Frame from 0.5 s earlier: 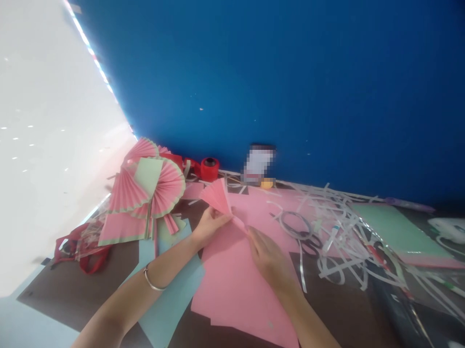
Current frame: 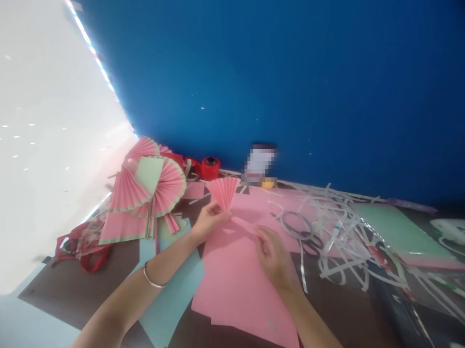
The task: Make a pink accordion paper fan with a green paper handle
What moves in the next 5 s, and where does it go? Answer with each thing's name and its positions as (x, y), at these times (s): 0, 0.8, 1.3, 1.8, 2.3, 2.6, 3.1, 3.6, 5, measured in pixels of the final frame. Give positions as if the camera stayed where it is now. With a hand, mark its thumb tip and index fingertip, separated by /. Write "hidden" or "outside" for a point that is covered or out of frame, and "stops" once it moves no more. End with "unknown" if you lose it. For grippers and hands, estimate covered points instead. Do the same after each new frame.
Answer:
pink pleated paper fan: (230, 211) (236, 221) (243, 239) (245, 229) (244, 231) (243, 233) (247, 238) (248, 241) (240, 216)
left hand: (230, 214)/(227, 212) (235, 219)/(229, 220) (241, 237)/(239, 231) (233, 216)/(228, 213) (230, 212)/(227, 211) (235, 219)/(234, 217) (246, 233)/(247, 240) (247, 236)/(251, 244) (227, 207)/(234, 205)
right hand: (258, 238)/(254, 229) (255, 236)/(253, 227) (261, 226)/(257, 231) (273, 224)/(269, 228) (281, 223)/(276, 222) (256, 230)/(257, 231) (247, 237)/(246, 230) (249, 237)/(248, 231) (257, 233)/(259, 233)

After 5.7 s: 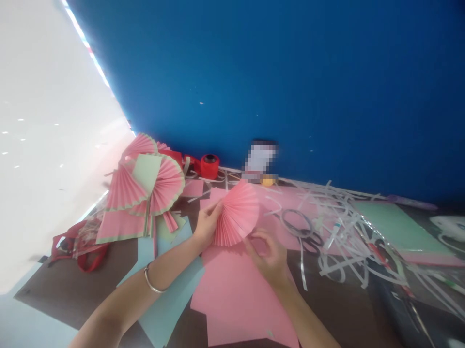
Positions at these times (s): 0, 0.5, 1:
right hand: (247, 240)/(252, 238) (247, 239)/(243, 229) (256, 235)/(248, 229)

